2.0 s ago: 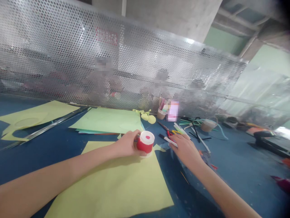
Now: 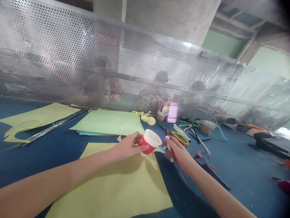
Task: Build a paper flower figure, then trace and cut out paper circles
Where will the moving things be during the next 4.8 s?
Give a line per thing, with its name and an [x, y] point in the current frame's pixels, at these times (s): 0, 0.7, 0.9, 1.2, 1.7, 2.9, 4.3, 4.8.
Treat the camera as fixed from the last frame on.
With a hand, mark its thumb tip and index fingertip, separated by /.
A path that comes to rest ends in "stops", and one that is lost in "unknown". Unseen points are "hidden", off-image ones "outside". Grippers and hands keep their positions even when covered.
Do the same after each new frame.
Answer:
white marker pen: [170, 150] [167, 153] [171, 149] [164, 156] [173, 144] [185, 152] hidden [173, 149]
black marker cap: hidden hidden hidden [152, 152] [154, 147] [156, 162] hidden [138, 146]
left hand: [148, 147]/[144, 142] [145, 156]/[141, 143] [141, 138]/[139, 134] [154, 154]/[156, 145] [156, 152]/[155, 148] [156, 166]/[154, 176] [152, 157]/[148, 133] [150, 149]/[147, 131]
right hand: [165, 138]/[166, 142] [163, 138]/[160, 145] [169, 137]/[165, 139] [162, 158]/[155, 149] [183, 134]/[177, 141] [168, 151]/[166, 150] unknown

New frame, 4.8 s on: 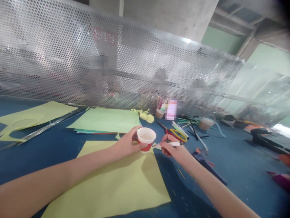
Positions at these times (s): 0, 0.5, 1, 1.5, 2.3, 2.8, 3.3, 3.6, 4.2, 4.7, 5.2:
white marker pen: [170, 145] [168, 146] [168, 148] [170, 146] [167, 144] [165, 146] [166, 146] [165, 147] [164, 147] [162, 148] [155, 158]
left hand: [147, 146]/[144, 128] [149, 148]/[147, 128] [150, 148]/[149, 130] [148, 141]/[144, 126] [151, 146]/[146, 130] [153, 149]/[146, 130] [149, 145]/[145, 125] [147, 142]/[148, 126] [148, 142]/[150, 129] [147, 142]/[149, 130] [144, 143]/[146, 131]
right hand: [160, 142]/[164, 145] [162, 144]/[165, 146] [161, 146]/[164, 148] [164, 143]/[167, 146] [169, 137]/[175, 143] [167, 139]/[173, 145] [168, 139]/[173, 145] [167, 140]/[172, 146] [166, 140]/[171, 146] [164, 141]/[169, 147] [156, 154]/[161, 161]

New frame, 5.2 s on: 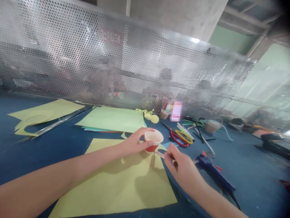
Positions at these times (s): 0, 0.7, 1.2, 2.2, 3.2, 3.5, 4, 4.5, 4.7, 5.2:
white marker pen: [165, 157] [149, 161] [146, 159] [149, 123] [140, 126] [139, 125] [139, 125] [143, 124] [145, 123] [158, 126]
left hand: [154, 142]/[155, 131] [150, 143]/[152, 131] [149, 142]/[151, 131] [152, 141]/[151, 129] [153, 141]/[151, 128] [152, 140]/[152, 129] [152, 141]/[151, 128] [152, 140]/[151, 127] [152, 140]/[151, 127] [155, 141]/[153, 128]
right hand: [166, 154]/[172, 161] [150, 158]/[152, 166] [146, 155]/[147, 162] [144, 118]/[146, 121] [133, 120]/[138, 128] [133, 120]/[137, 127] [133, 122]/[136, 125] [138, 123]/[137, 122] [140, 122]/[141, 121] [155, 117]/[156, 127]

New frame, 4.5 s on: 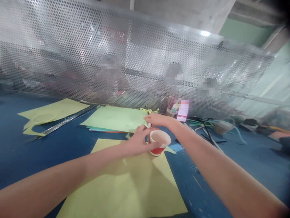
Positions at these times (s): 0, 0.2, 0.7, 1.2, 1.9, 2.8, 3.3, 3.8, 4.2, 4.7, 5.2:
red and white paper cup: [159, 143] [159, 143] [162, 145] [167, 147] [168, 148] [173, 154] [175, 166] [171, 167] [169, 166] [168, 166] [167, 167]
white marker pen: [149, 125] [152, 125] [167, 129] [182, 141] [187, 153] [207, 149] [209, 150] [245, 172] [205, 207] [196, 203] [188, 214]
left hand: [161, 145]/[159, 130] [161, 145]/[159, 130] [165, 146]/[162, 131] [169, 148]/[166, 133] [170, 149]/[167, 134] [177, 150]/[172, 137] [182, 171]/[175, 148] [179, 178]/[176, 150] [176, 177]/[173, 150] [174, 177]/[173, 150] [174, 177]/[172, 150]
right hand: [144, 124]/[144, 123] [147, 123]/[147, 122] [164, 119]/[164, 130] [184, 128]/[183, 140] [193, 136]/[191, 150] [223, 132]/[215, 148] [225, 134]/[215, 149] [238, 156]/[233, 165] [210, 212]/[196, 201] [197, 208]/[183, 198] outside/[179, 210]

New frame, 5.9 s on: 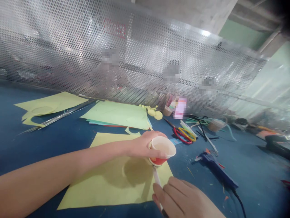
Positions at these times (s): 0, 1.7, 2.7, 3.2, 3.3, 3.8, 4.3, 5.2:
white marker pen: [158, 185] [182, 187] [165, 125] hidden hidden hidden hidden hidden
right hand: [164, 191]/[154, 190] [185, 188]/[175, 185] [163, 119]/[167, 125] [151, 128]/[145, 129] [151, 129]/[144, 130] [153, 132]/[144, 132] [151, 132]/[143, 133] [148, 132]/[142, 133]

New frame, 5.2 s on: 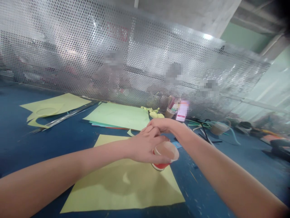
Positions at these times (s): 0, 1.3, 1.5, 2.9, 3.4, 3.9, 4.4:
red and white paper cup: [164, 156] [166, 156] [166, 157] [171, 159] [171, 159] [170, 159] [157, 125]
white marker pen: hidden hidden hidden [191, 163] [195, 176] [214, 151] [195, 128]
left hand: [173, 163]/[171, 142] [175, 165]/[173, 145] [175, 166]/[173, 145] [180, 168]/[177, 145] [181, 168]/[176, 145] [182, 171]/[178, 147] [162, 109]/[158, 115]
right hand: [151, 135]/[145, 136] [156, 133]/[159, 134] [157, 131]/[162, 133] [197, 157]/[194, 164] [199, 173]/[194, 176] [218, 133]/[225, 144] [205, 131]/[204, 131]

